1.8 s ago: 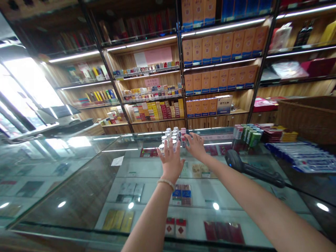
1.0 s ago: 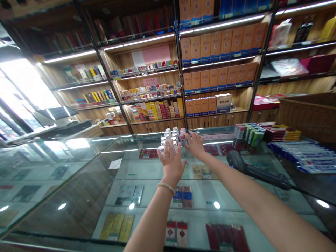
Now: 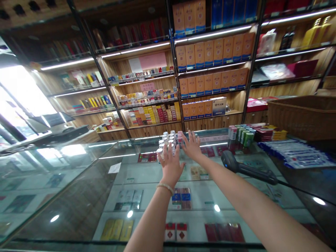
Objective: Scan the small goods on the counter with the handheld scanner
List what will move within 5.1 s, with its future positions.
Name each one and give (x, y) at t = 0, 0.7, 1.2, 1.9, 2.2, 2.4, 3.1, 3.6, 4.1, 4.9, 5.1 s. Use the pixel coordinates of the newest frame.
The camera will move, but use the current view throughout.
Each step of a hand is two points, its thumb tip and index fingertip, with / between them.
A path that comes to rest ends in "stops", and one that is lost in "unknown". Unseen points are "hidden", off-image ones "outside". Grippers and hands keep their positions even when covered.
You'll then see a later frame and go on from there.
left hand: (182, 162)/(178, 146) (188, 159)/(184, 144) (196, 153)/(194, 139) (217, 145)/(212, 133) (217, 150)/(215, 138) (216, 151)/(214, 139) (215, 150)/(212, 139) (211, 149)/(209, 139) (212, 150)/(209, 139) (212, 149)/(209, 139) (216, 148)/(212, 139)
right hand: (182, 144)/(182, 133) (201, 137)/(199, 125) (217, 136)/(214, 125) (247, 140)/(243, 130) (249, 141)/(245, 133) (248, 144)/(243, 135) (245, 140)/(242, 132) (235, 130)/(235, 122) (236, 129)/(232, 124) (231, 130)/(232, 129) (232, 129)/(233, 130)

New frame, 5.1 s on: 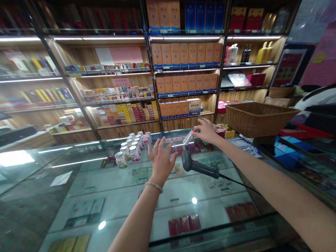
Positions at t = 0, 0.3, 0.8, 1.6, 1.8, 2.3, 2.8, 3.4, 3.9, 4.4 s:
small pink and white candy pack: (189, 137) (186, 138) (188, 146) (186, 148) (186, 148) (186, 149) (182, 149) (174, 148) stops
left hand: (175, 152)/(173, 143) (176, 152)/(172, 142) (182, 156)/(179, 148) (178, 153)/(176, 149) (179, 153)/(178, 150) (181, 155)/(179, 148) (175, 154)/(175, 150) (169, 153)/(168, 150) stops
right hand: (191, 133)/(193, 133) (192, 134)/(193, 136) (194, 141)/(194, 144) (192, 150)/(192, 141) (193, 149)/(193, 145) (194, 148)/(193, 145) (190, 152)/(188, 141) (187, 174)/(192, 149) (195, 169)/(192, 159) (192, 180)/(187, 169)

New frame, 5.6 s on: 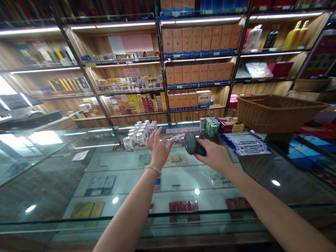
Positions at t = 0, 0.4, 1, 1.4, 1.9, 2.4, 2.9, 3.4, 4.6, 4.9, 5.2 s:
black handheld barcode scanner: (196, 146) (199, 144) (197, 148) (197, 152) stops
small pink and white candy pack: (177, 137) (177, 138) (177, 138) (177, 137) (183, 135) (183, 138) (187, 136) (186, 136) (172, 137) (162, 138) (153, 140)
left hand: (172, 142)/(171, 138) (171, 142)/(172, 138) (172, 141)/(172, 139) (172, 141)/(172, 138) (173, 140)/(173, 137) (176, 142)/(176, 139) (186, 146)/(180, 138) (185, 145)/(180, 142) (169, 149)/(162, 129) (155, 148)/(148, 130) (149, 150)/(144, 133)
right hand: (196, 153)/(195, 143) (199, 151)/(200, 141) (196, 155)/(197, 146) (192, 158)/(196, 144) (192, 138)/(193, 133) (189, 138)/(188, 136) (193, 135)/(191, 130) (192, 132)/(192, 129) (172, 131)/(174, 131) (161, 135)/(164, 134) (153, 136)/(155, 136)

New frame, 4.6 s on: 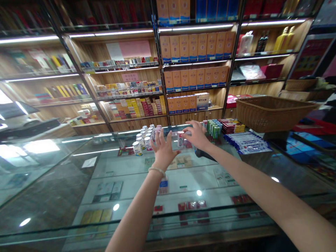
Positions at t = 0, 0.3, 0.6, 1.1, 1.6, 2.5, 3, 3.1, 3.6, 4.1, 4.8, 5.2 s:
small pink and white candy pack: (181, 139) (171, 141) (163, 143) (161, 143) (161, 143) (159, 136) stops
left hand: (178, 151)/(170, 133) (164, 151)/(157, 134) (158, 153)/(153, 137) (155, 153)/(152, 138) (155, 152)/(151, 139) (155, 155)/(151, 140) (155, 155)/(152, 140) (155, 155)/(152, 140) (156, 154)/(151, 139) (159, 152)/(154, 138) (168, 145)/(165, 132) (186, 140)/(181, 127)
right hand: (181, 134)/(182, 134) (170, 138)/(172, 137) (161, 140)/(163, 139) (160, 140)/(161, 140) (165, 149)/(161, 138) (163, 145)/(159, 137) (162, 143)/(159, 135) (162, 143)/(159, 135) (163, 145)/(161, 131) (173, 144)/(172, 133) (203, 137)/(201, 125) (213, 133)/(210, 122)

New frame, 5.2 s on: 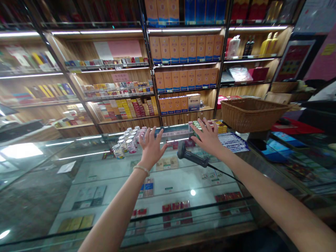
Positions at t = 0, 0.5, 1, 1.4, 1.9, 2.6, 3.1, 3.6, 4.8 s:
small pink and white candy pack: (191, 127) (191, 127) (191, 127) (191, 127) (191, 127) (190, 125) (184, 124) (173, 127) (169, 148)
left hand: (166, 144)/(162, 131) (172, 144)/(168, 134) (170, 144)/(168, 135) (180, 130)/(178, 122) (186, 124)/(185, 117) (190, 124)/(189, 122) (185, 121)/(185, 121) (172, 124)/(170, 123) (166, 146)/(166, 144)
right hand: (192, 136)/(191, 125) (199, 138)/(198, 130) (202, 138)/(200, 130) (203, 135)/(202, 128) (203, 135)/(202, 127) (202, 135)/(203, 127) (201, 136)/(202, 128) (200, 138)/(200, 130) (198, 140)/(197, 131)

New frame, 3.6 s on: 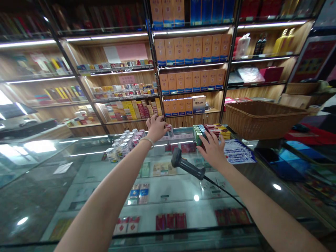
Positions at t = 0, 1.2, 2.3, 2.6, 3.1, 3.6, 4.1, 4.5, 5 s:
small pink and white candy pack: (170, 132) (165, 154) (164, 158) (166, 165) (166, 167) (168, 155) (169, 151) (170, 152) (165, 149)
left hand: (169, 128)/(168, 127) (162, 152)/(162, 150) (162, 154)/(163, 153) (166, 159)/(167, 155) (167, 161)/(169, 158) (168, 161)/(169, 152) (162, 156)/(160, 148) (161, 155)/(161, 151) (158, 153)/(157, 150)
right hand: (199, 145)/(200, 136) (195, 147)/(195, 138) (173, 154)/(169, 146) (170, 160)/(165, 155) (170, 163)/(166, 156) (172, 158)/(174, 151) (175, 152)/(178, 148) (175, 153)/(178, 149) (172, 154)/(176, 139)

